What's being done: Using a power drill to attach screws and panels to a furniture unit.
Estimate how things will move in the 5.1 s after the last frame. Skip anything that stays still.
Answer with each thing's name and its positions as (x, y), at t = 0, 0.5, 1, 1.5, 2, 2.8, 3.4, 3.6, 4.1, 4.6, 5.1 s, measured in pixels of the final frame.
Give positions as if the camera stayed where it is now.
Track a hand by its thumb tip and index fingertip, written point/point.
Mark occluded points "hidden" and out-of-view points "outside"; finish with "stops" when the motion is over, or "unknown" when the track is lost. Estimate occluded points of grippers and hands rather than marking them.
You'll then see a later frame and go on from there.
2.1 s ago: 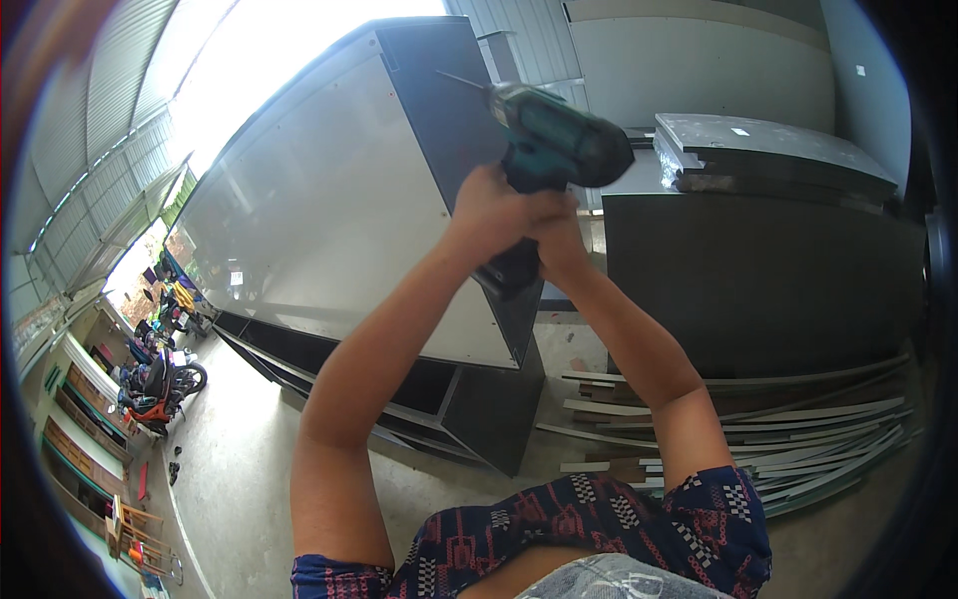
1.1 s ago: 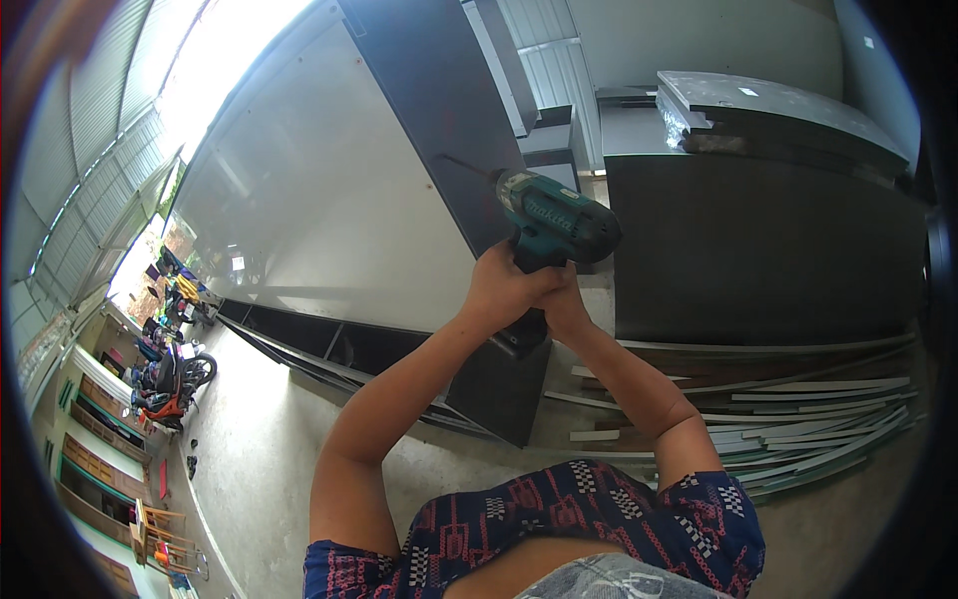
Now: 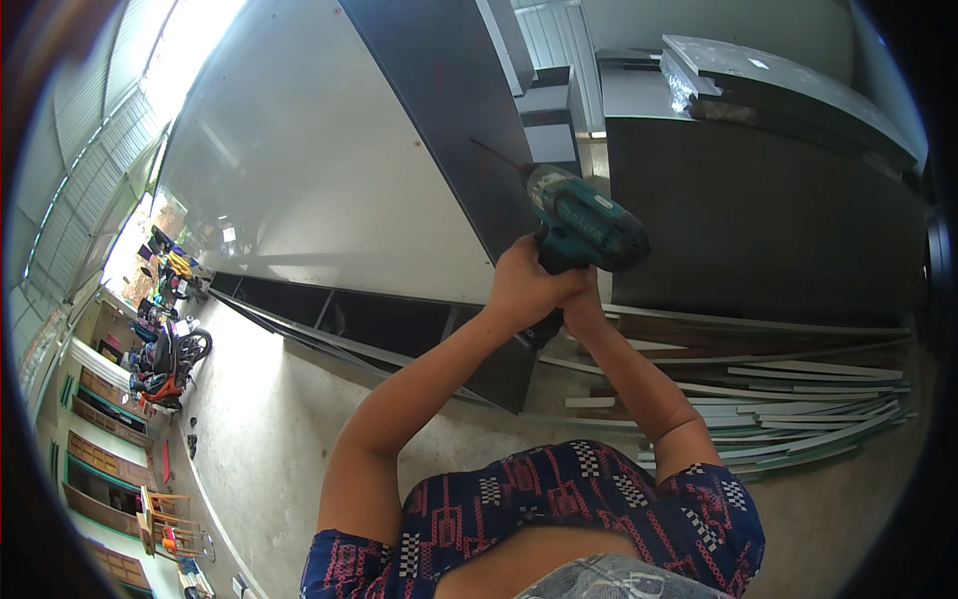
teal and black cordless drill: (578, 235) (582, 277) (576, 276) (569, 280) (575, 294) (573, 296) (572, 290) (573, 292) (564, 306) (562, 305) (581, 298)
left hand: (584, 273)/(561, 250) (588, 303)/(563, 285) (581, 304)/(557, 284) (576, 305)/(551, 286) (582, 316)/(558, 313) (579, 318)/(558, 316) (578, 311)/(558, 308) (580, 313)/(559, 314) (571, 325)/(553, 335) (569, 322)/(548, 334) (558, 309)/(545, 306)
right hand: (539, 285)/(546, 248) (546, 317)/(553, 289) (545, 317)/(547, 294) (538, 321)/(543, 295) (548, 332)/(553, 311) (546, 334)/(552, 315) (547, 325)/(552, 307) (548, 327)/(551, 314) (543, 338)/(545, 330) (542, 338)/(542, 329) (563, 332)/(564, 324)

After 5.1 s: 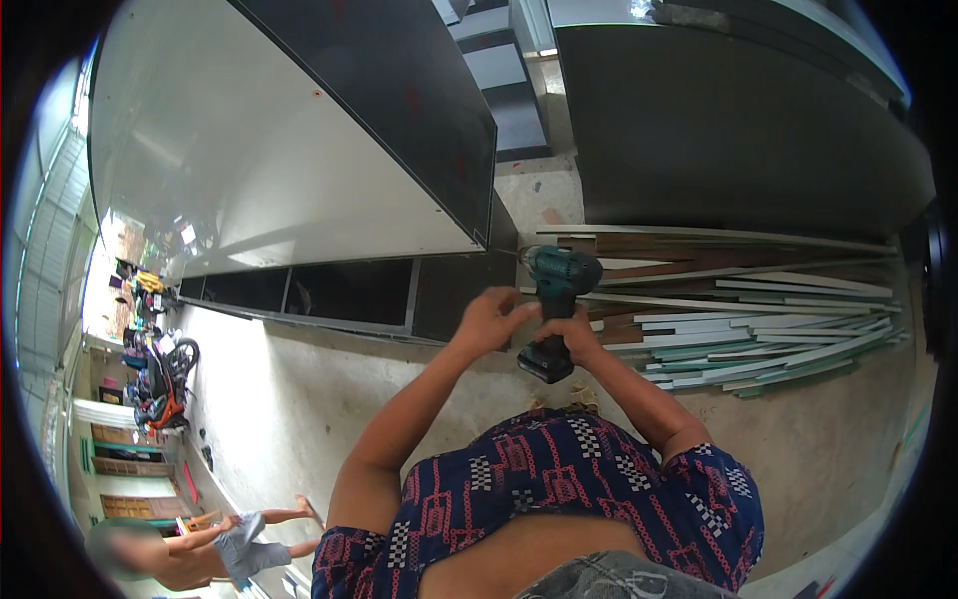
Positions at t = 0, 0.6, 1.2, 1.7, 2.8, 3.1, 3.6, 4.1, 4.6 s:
teal and black cordless drill: (558, 285) (589, 276) (634, 221) (626, 178) (621, 180) (619, 140) (605, 122) (603, 124) (615, 67)
left hand: (533, 309)/(518, 300) (473, 100)/(459, 30) (420, 128)/(337, 55) (357, 144)/(249, 59) (293, 232)/(171, 161) (257, 255)/(153, 204) (251, 242)/(164, 188) (249, 247)/(156, 200) (275, 234)/(192, 184)
right hand: (543, 329)/(543, 317) (569, 311)/(571, 303) (610, 253)/(611, 256) (605, 208)/(607, 213) (602, 216)/(598, 218) (598, 187)/(591, 180) (585, 169)/(575, 160) (583, 173)/(571, 161) (592, 123)/(578, 111)

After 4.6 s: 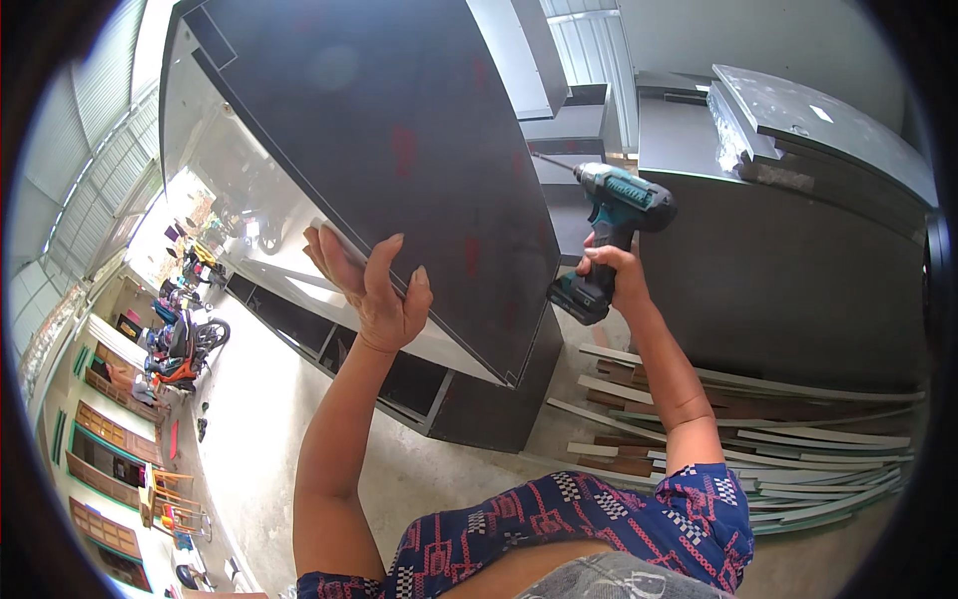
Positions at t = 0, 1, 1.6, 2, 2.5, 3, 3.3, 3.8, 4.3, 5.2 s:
teal and black cordless drill: (618, 216) (594, 175) (593, 132) outside outside (455, 35) (531, 133) (371, 432) (434, 385) (461, 408)
left hand: (418, 269)/(396, 236) (399, 284)/(380, 250) (392, 301)/(369, 268) (377, 320)/(357, 288) (377, 328)/(358, 302) (368, 335)/(349, 312) (359, 340)/(343, 318) (391, 466)/(355, 389) (413, 429)/(440, 370) (463, 421)/(473, 399)
right hand: (594, 251)/(590, 240) (567, 218)/(564, 205) (562, 179)/(559, 169) (496, 49)/(494, 46) (450, 43)/(453, 42) (435, 83)/(441, 76) (500, 200)/(495, 164) (407, 473)/(386, 401) (448, 425)/(449, 381) (474, 446)/(476, 430)

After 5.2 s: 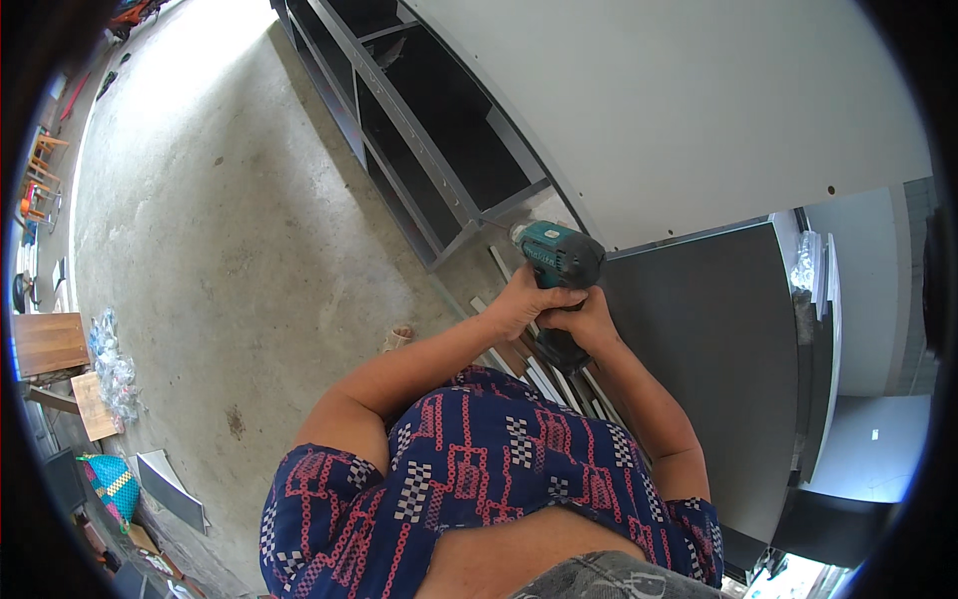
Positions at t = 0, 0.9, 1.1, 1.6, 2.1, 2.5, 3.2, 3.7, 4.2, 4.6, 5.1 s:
teal and black cordless drill: (558, 264) (572, 247) (568, 234) (568, 231) (570, 236) (560, 240) (543, 246) (563, 259) (559, 247) (562, 259) (577, 252)
left hand: (578, 292)/(575, 261) (589, 285)/(587, 252) (585, 271)/(583, 240) (582, 269)/(580, 238) (583, 272)/(581, 240) (579, 278)/(572, 235) (562, 283)/(559, 250) (580, 293)/(577, 260) (579, 285)/(574, 249) (581, 294)/(578, 260) (595, 289)/(590, 260)
right hand: (544, 319)/(544, 295) (547, 301)/(552, 283) (548, 285)/(550, 279) (548, 282)/(548, 278) (543, 289)/(547, 277) (535, 296)/(540, 273) (523, 307)/(528, 281) (540, 314)/(544, 289) (541, 307)/(543, 286) (536, 316)/(543, 293) (552, 312)/(560, 289)

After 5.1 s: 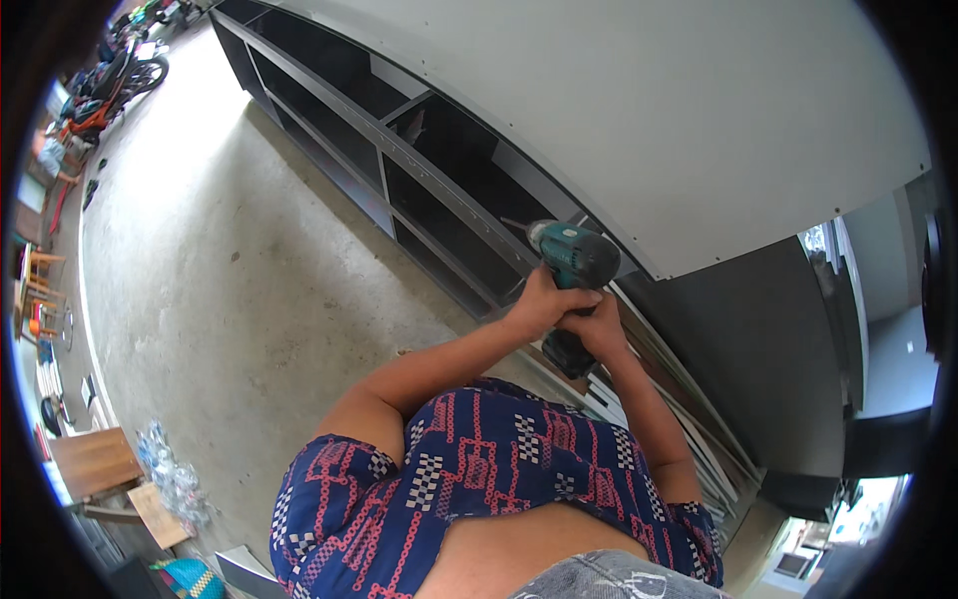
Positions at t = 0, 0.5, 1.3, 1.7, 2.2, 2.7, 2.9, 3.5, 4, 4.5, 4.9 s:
teal and black cordless drill: (575, 264) (561, 247) (560, 249) (557, 246) (554, 233) (540, 180) (542, 180) (542, 186) (538, 187) (544, 209) (551, 236)
left hand: (591, 297)/(587, 271) (578, 278)/(576, 259) (577, 280)/(575, 263) (578, 272)/(575, 254) (574, 255)/(570, 241) (559, 217)/(538, 193) (559, 215)/(541, 193) (558, 217)/(544, 200) (554, 213)/(543, 201) (560, 238)/(547, 220) (566, 263)/(551, 240)
right hand: (552, 321)/(559, 300) (542, 300)/(548, 282) (540, 301)/(545, 284) (540, 310)/(545, 284) (540, 296)/(549, 264) (531, 234)/(534, 219) (534, 235)/(538, 221) (534, 242)/(540, 229) (528, 241)/(543, 216) (529, 268)/(545, 242) (536, 292)/(549, 267)

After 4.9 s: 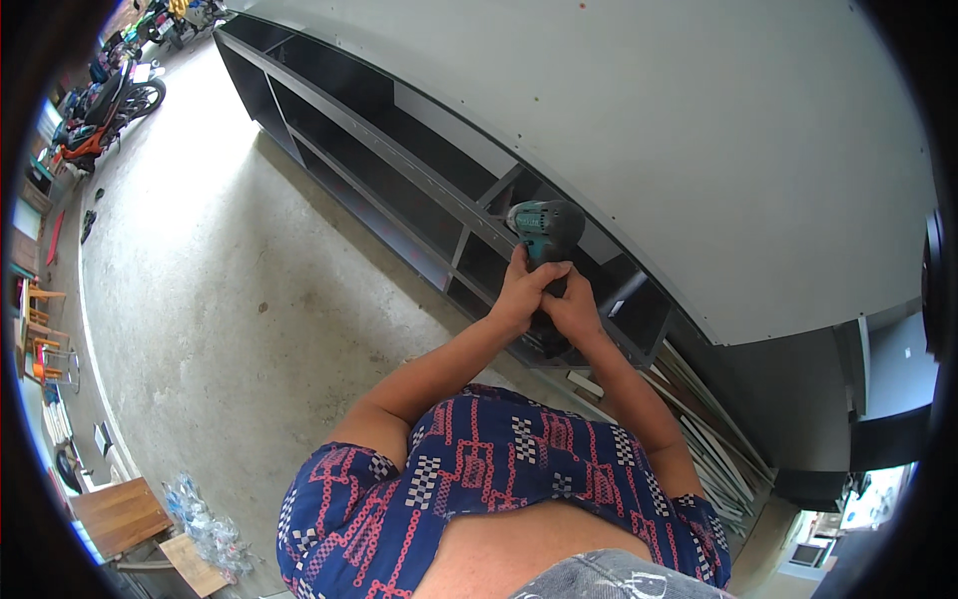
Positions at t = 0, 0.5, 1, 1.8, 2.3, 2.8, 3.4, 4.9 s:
teal and black cordless drill: (546, 238) (544, 242) (545, 244) (543, 203) (542, 193) (546, 195) (547, 249) (522, 251)
left hand: (561, 263)/(546, 242) (561, 267)/(548, 245) (565, 268)/(547, 250) (558, 231)/(543, 214) (556, 221)/(543, 206) (566, 221)/(551, 205) (594, 275)/(582, 242) (565, 280)/(562, 245)
right hand: (535, 293)/(546, 268) (536, 295)/(547, 272) (535, 297)/(546, 272) (527, 258)/(542, 235) (528, 244)/(543, 224) (531, 247)/(549, 226) (579, 290)/(591, 255) (562, 302)/(572, 256)

